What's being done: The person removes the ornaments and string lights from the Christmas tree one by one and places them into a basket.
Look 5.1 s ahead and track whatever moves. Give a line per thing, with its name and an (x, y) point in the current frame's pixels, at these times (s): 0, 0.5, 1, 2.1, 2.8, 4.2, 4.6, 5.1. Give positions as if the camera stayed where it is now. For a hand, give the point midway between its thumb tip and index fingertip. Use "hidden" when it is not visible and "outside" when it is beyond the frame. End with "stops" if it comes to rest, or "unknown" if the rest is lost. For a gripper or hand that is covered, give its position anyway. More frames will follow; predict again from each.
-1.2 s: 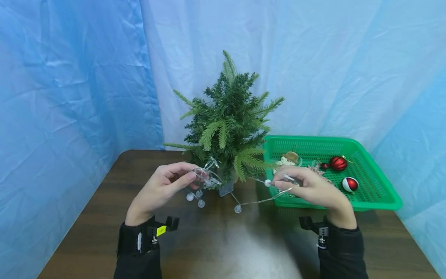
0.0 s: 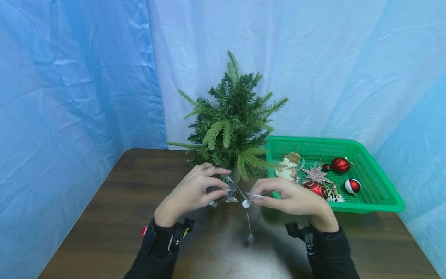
clear string lights with battery box: (233, 194) (232, 192) (223, 190) (212, 197) (212, 203) (205, 194) (203, 196) (201, 200)
left hand: (226, 192) (226, 187) (218, 180) (204, 190) (203, 205) (196, 180) (195, 179) (194, 183)
right hand: (253, 202) (251, 199) (248, 194) (243, 198) (244, 202) (238, 200) (238, 201) (238, 204)

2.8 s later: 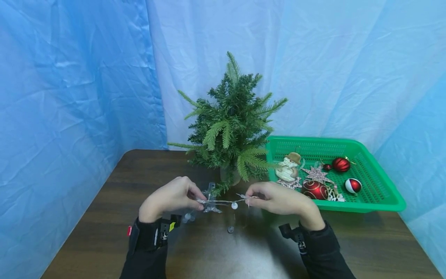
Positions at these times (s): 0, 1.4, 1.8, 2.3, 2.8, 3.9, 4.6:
clear string lights with battery box: (212, 203) (205, 195) (203, 196) (201, 200) (200, 206) (197, 208) (201, 199)
left hand: (203, 205) (196, 180) (195, 180) (194, 184) (200, 194) (195, 199) (194, 186)

